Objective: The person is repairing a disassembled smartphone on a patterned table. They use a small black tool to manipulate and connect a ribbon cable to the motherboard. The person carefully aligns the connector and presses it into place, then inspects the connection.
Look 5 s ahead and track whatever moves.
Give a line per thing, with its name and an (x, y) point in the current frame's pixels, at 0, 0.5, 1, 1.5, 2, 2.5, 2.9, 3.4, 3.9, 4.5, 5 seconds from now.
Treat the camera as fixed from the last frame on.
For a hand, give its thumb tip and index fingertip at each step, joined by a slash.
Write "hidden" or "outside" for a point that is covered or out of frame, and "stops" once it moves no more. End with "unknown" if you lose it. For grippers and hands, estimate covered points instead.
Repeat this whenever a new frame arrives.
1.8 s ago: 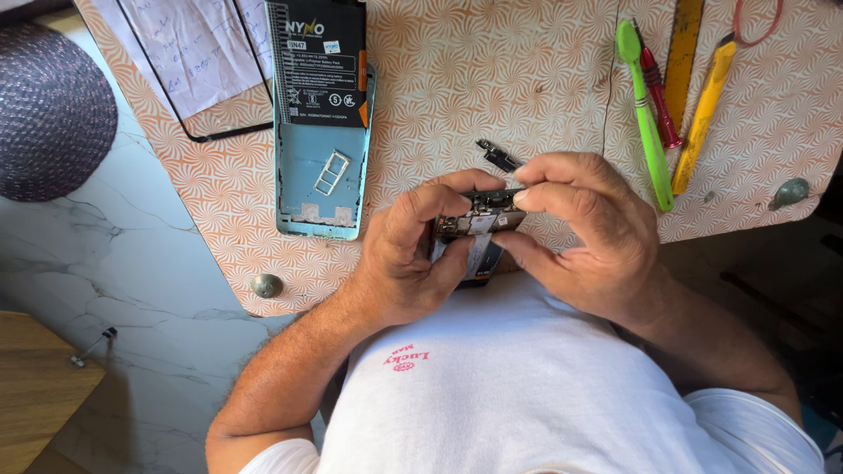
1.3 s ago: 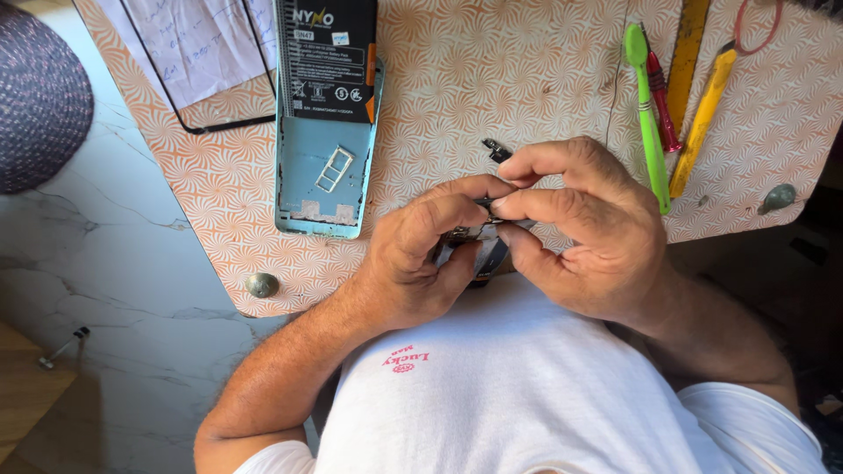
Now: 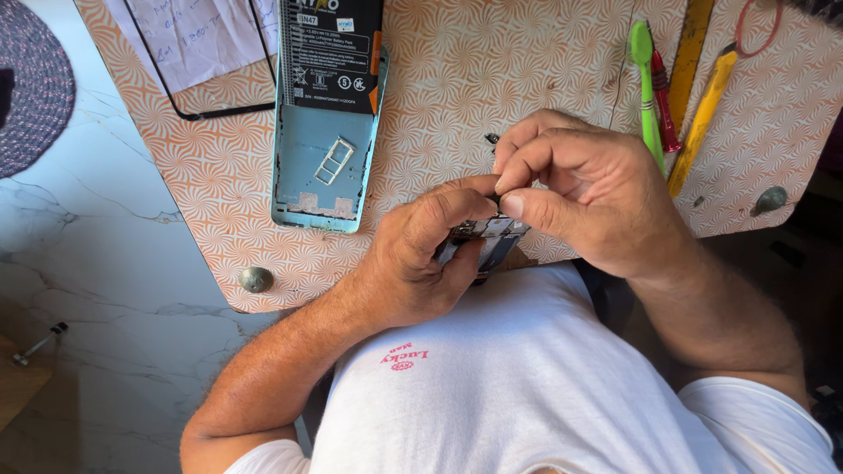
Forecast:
opened smartphone body with exposed motherboard: (487, 238) (485, 238) (484, 239) (486, 240) (489, 236) (493, 237) (494, 240) (493, 243) (492, 247) (500, 245) (499, 254)
left hand: (471, 237)/(485, 204) (471, 238)/(483, 200) (470, 207)/(467, 177) (472, 206)/(470, 182) (482, 214)/(472, 190) (483, 214)/(478, 200) (480, 217)/(479, 208) (489, 221)/(484, 212) (483, 222)/(482, 209) (491, 228)/(488, 198) (489, 238)/(483, 178)
right hand: (512, 204)/(503, 191) (513, 197)/(504, 188) (504, 202)/(499, 191) (510, 204)/(503, 192) (508, 204)/(510, 185) (512, 202)/(512, 191) (514, 223)/(507, 205) (510, 221)/(515, 213) (510, 221)/(512, 213) (520, 228)/(520, 199) (523, 247)/(519, 193)

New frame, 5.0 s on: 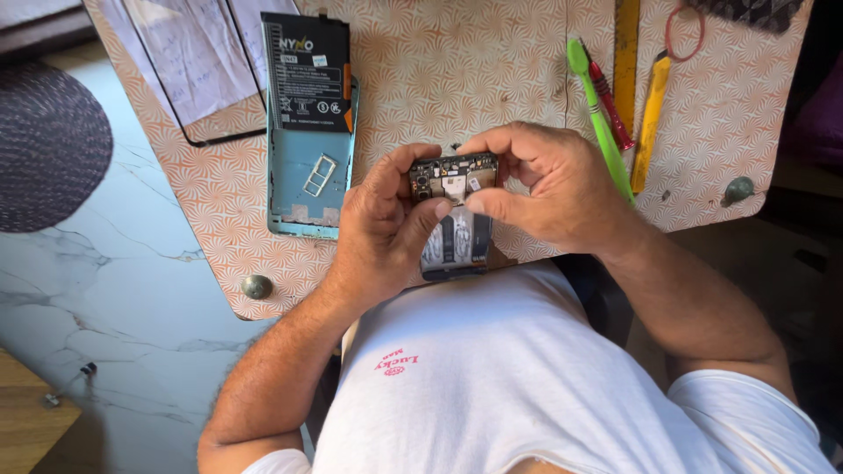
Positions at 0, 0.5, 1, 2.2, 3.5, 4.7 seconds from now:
opened smartphone body with exposed motherboard: (456, 213) (462, 230) (460, 218) (430, 202) (432, 205) (436, 207)
small black plastic phone part: (457, 146) (457, 146) hidden (501, 161) (484, 154) (481, 167)
left hand: (448, 202)/(434, 151) (435, 183)/(450, 170) (453, 208)/(454, 164) (413, 181)/(424, 135) (418, 162)/(435, 151) (425, 164)/(437, 169)
right hand: (473, 202)/(463, 157) (479, 185)/(468, 172) (480, 158)/(480, 160) (509, 171)/(510, 155) (463, 157)/(462, 139) (468, 178)/(465, 145)

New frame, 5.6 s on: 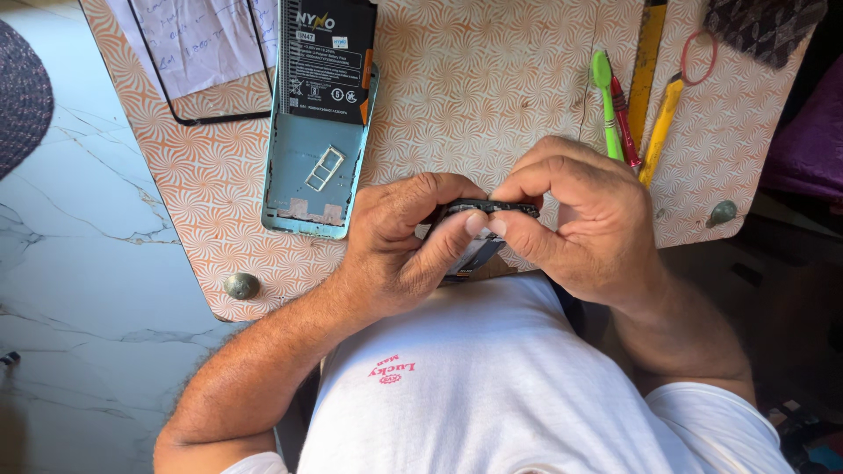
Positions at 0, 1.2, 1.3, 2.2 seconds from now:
opened smartphone body with exposed motherboard: (479, 237) (486, 229) (490, 212) (491, 205)
small black plastic phone part: (512, 207) (497, 174) (510, 153) (508, 131)
left hand: (483, 219)/(481, 201) (485, 216)/(462, 159) (464, 211)/(438, 159) (476, 232)/(468, 204)
right hand: (492, 218)/(503, 201) (522, 181)/(510, 178) (533, 156)/(522, 155) (519, 128)/(536, 124)

